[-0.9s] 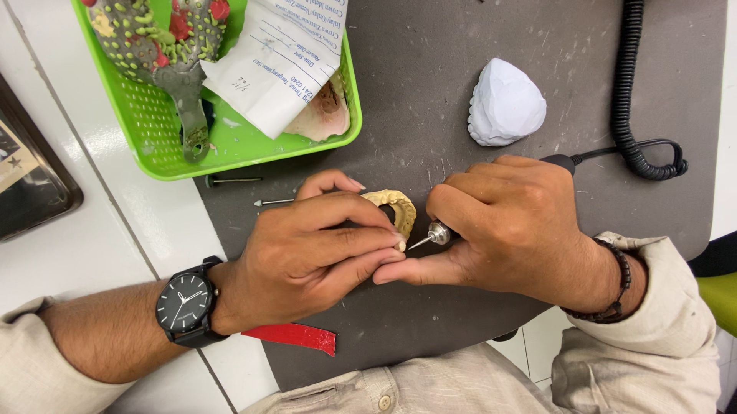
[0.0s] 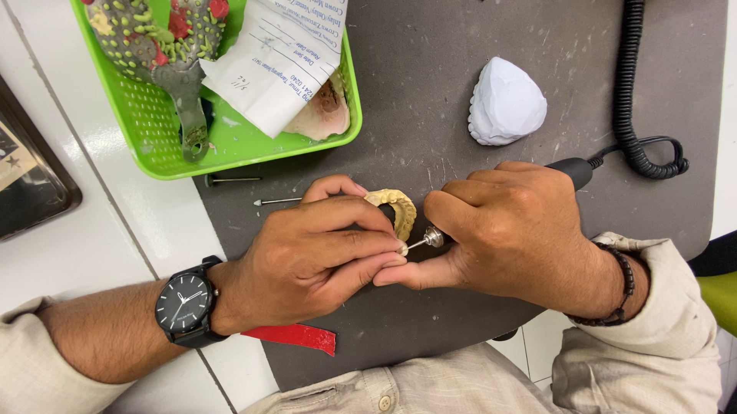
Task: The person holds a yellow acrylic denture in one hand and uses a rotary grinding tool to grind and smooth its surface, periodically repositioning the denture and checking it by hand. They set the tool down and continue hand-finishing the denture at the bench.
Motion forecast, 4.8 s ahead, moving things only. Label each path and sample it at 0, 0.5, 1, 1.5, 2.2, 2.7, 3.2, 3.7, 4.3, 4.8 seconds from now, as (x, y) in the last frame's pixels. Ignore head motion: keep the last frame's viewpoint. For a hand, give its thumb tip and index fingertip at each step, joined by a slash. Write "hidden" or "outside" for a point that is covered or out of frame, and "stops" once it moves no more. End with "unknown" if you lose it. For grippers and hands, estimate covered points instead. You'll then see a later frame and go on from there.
black rotary grinding handpiece: (504, 205) (506, 206) (578, 117) (594, 48) (612, 52) stops
tiny white dental crown: (402, 247) (402, 248) (394, 237) (384, 204) hidden hidden hidden hidden hidden hidden
left hand: (391, 267)/(393, 255) (393, 268)/(393, 255) (384, 250)/(388, 237) (378, 221)/(380, 209) (388, 244)/(396, 219) (376, 217)/(372, 190) (373, 217)/(372, 190) (366, 215)/(377, 193) (367, 213)/(378, 193) (370, 218)/(376, 203)
right hand: (379, 278)/(460, 228) (381, 280)/(463, 231) (495, 136)/(541, 120) (527, 66)/(551, 36) (422, 245)/(413, 235) (398, 198)/(395, 178) (391, 205)/(389, 182) (390, 200)/(391, 174) (390, 199)/(390, 173) (398, 197)/(397, 169)

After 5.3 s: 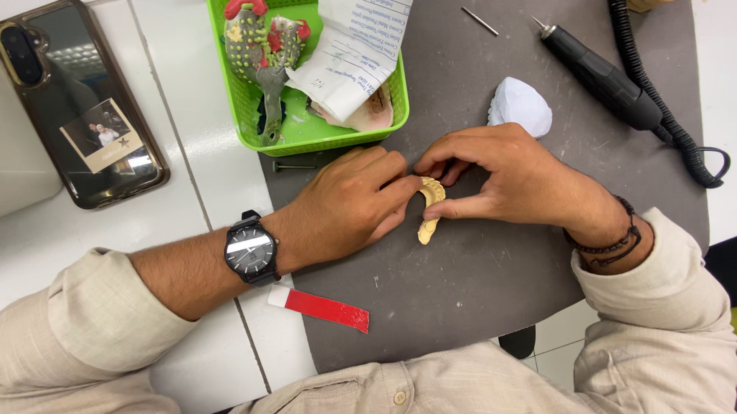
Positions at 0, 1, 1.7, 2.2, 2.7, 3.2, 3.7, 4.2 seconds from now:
yellow dental arch model: (431, 199) (429, 199) (420, 190) (416, 194) (424, 195) (438, 204) (427, 194) (435, 193)
left hand: (402, 207)/(412, 187) (399, 208)/(425, 173) (412, 206)/(419, 167) (409, 203)/(407, 183) (412, 207)/(413, 185) (412, 223)/(426, 198) (414, 236)/(435, 212) (409, 213)/(428, 188)
right hand: (429, 216)/(421, 171) (424, 203)/(430, 173) (427, 204)/(419, 168) (420, 210)/(413, 173) (423, 206)/(420, 172) (431, 209)/(435, 184) (427, 211)/(437, 195) (428, 201)/(434, 173)

